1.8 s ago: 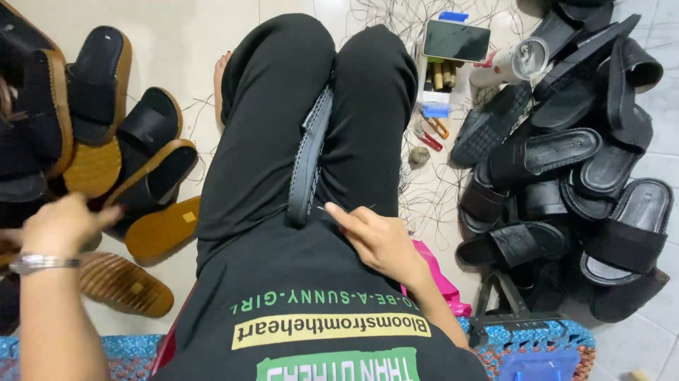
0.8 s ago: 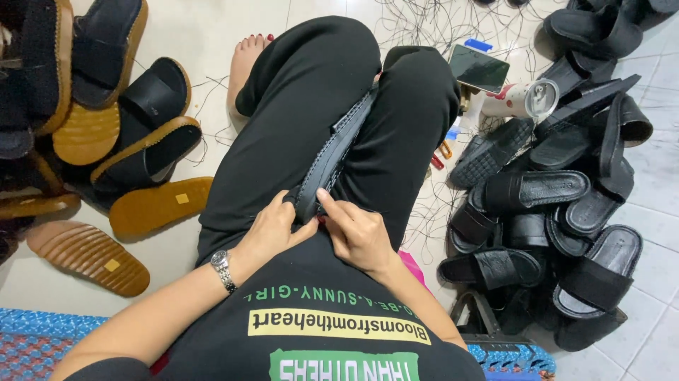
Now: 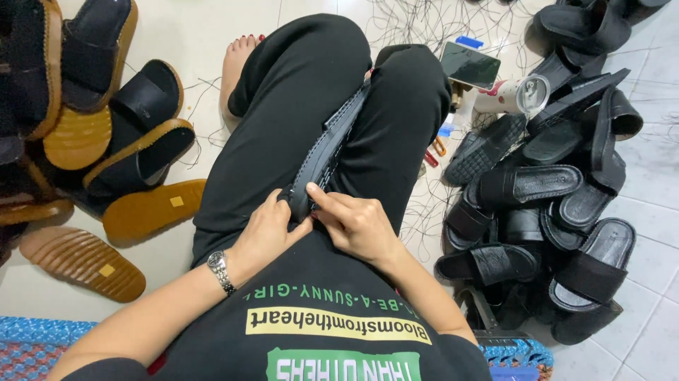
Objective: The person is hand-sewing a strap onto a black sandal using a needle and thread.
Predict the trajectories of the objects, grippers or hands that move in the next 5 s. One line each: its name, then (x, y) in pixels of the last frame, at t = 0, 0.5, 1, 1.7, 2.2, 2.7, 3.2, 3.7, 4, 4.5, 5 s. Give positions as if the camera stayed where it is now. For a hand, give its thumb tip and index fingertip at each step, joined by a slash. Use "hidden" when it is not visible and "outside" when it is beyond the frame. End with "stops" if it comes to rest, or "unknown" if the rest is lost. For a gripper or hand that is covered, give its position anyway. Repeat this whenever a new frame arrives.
black slide sandal: (330, 151) (329, 156) (330, 152) (327, 153) (328, 155) (339, 154) (337, 160) (334, 159) (334, 158) (331, 154) (375, 181)
wooden-handled sewing awl: hidden (327, 215) (338, 217) (353, 219) (361, 218) (369, 235) (375, 213) hidden hidden hidden (460, 236)
black sewing thread: hidden (298, 201) (310, 211) (327, 214) (332, 211) (338, 220) (347, 213) (366, 222) (340, 214) (360, 212) (387, 207)
left hand: (309, 220)/(284, 225) (273, 218)/(276, 199) (299, 214)/(288, 208) (298, 213)/(291, 220) (304, 213)/(287, 176) (327, 219)/(315, 189) (330, 224)/(316, 171) (325, 219)/(318, 171) (328, 221)/(318, 169) (329, 221)/(309, 167) (312, 193)/(302, 190)
right hand: (321, 212)/(307, 187) (326, 216)/(322, 199) (320, 217)/(315, 208) (366, 229)/(356, 217) (365, 223)/(361, 218) (348, 231)/(348, 226) (377, 222)/(374, 215) (416, 226)/(410, 236) (349, 225)/(351, 211) (428, 210)/(443, 188) (427, 224)/(438, 192)

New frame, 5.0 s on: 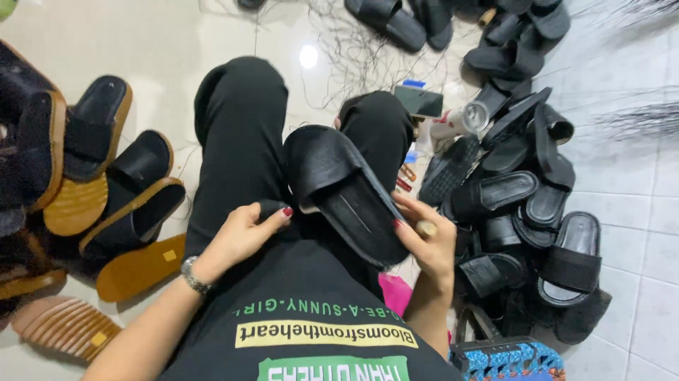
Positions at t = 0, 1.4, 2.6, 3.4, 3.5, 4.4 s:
black slide sandal: (345, 195) (334, 165) (321, 155) (341, 155) (348, 154) (353, 160)
wooden-handled sewing awl: (423, 229) (364, 77) (355, 190) (370, 190) (380, 192) (377, 188)
black sewing thread: (358, 215) hidden (286, 185) (335, 167) stops
left hand: (291, 211)/(283, 213) (308, 53)/(315, 82) (105, 173)/(74, 183) (339, 190)/(309, 168) (343, 189)/(316, 168) (344, 190)/(315, 167)
right hand: (394, 224)/(398, 195) (342, 87)/(340, 76) (367, 205)/(353, 179) (372, 205)/(353, 173) (378, 207)/(360, 172) (372, 197)/(369, 169)

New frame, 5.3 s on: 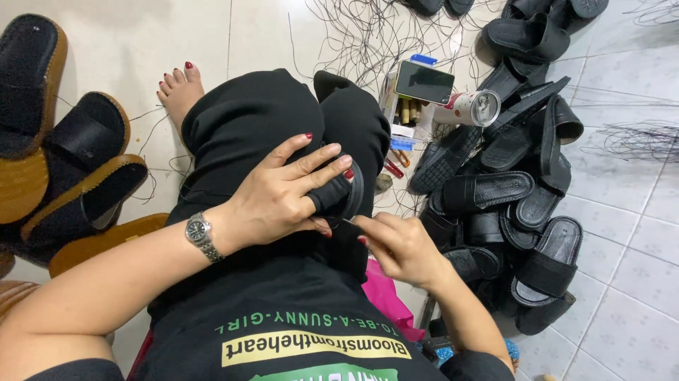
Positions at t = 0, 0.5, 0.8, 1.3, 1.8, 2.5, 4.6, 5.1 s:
black slide sandal: (346, 195) (341, 189) (337, 186) (332, 191) (332, 191) (336, 192) (330, 202) (330, 202)
wooden-handled sewing awl: (359, 228) (348, 220) (344, 221) (349, 228) (343, 224) (400, 276) (426, 248) (382, 255)
black sewing thread: hidden hidden hidden (316, 224) (318, 216) (350, 244) (350, 245) (331, 233)
left hand: (341, 233)/(302, 205) (335, 234)/(306, 193) (334, 233)/(324, 183) (308, 243)/(288, 245) (311, 226)/(316, 216) (323, 232)/(326, 204) (239, 191)/(231, 184) (299, 230)/(288, 231)
right hand: (364, 237)/(355, 221) (354, 232)/(349, 212) (352, 231)/(343, 214) (352, 237)/(354, 224) (351, 234)/(348, 224) (374, 282)/(382, 241) (462, 271)/(475, 277) (365, 237)/(375, 215)

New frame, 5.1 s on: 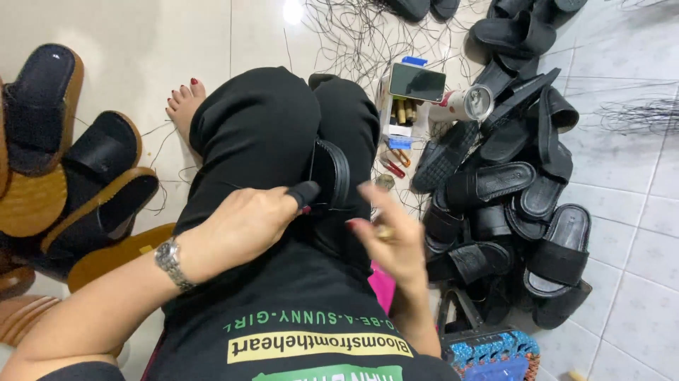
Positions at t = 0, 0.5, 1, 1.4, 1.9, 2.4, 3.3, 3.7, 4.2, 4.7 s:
wooden-handled sewing awl: (383, 232) (372, 220) (332, 294) (367, 216) (377, 217) (360, 207) (342, 203) (342, 219) (338, 215) (396, 256)
black sewing thread: (331, 208) (333, 202) (308, 214) (290, 201) hidden hidden hidden (310, 206) (313, 204) (351, 224)
left hand: (301, 207)/(291, 211) (322, 176)/(335, 185) (266, 217)/(289, 221) (171, 149)/(122, 108) (338, 210)/(312, 184) (338, 215)/(301, 188) (330, 213)/(292, 180) (315, 227)/(301, 220) (309, 217)/(313, 206) (311, 223)/(319, 189)
right hand: (366, 217)/(373, 193) (345, 204)/(342, 212) (329, 296)/(312, 270) (374, 221)/(346, 200) (379, 227)/(355, 194) (370, 222)/(356, 197) (349, 215)/(347, 200) (351, 233)/(343, 214) (348, 224)/(344, 212) (403, 276)/(376, 235)

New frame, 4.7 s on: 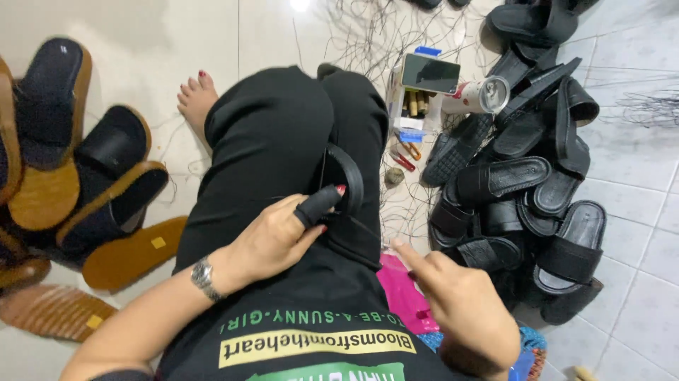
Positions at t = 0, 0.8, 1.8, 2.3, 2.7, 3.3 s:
wooden-handled sewing awl: (408, 260) (396, 253) (392, 240) (357, 252) (596, 290) (374, 235)
black sewing thread: (363, 228) (354, 232) (351, 229) (328, 234) (360, 218) (337, 216)
left hand: (323, 227)/(332, 194) (336, 219)/(340, 191) (339, 217)/(338, 197) (328, 251)/(321, 242) unknown
right hand: (415, 281)/(389, 239) (363, 264)/(365, 259) (365, 244)/(366, 247) (336, 243)/(329, 235) (637, 281)/(660, 283) (347, 219)/(346, 225)

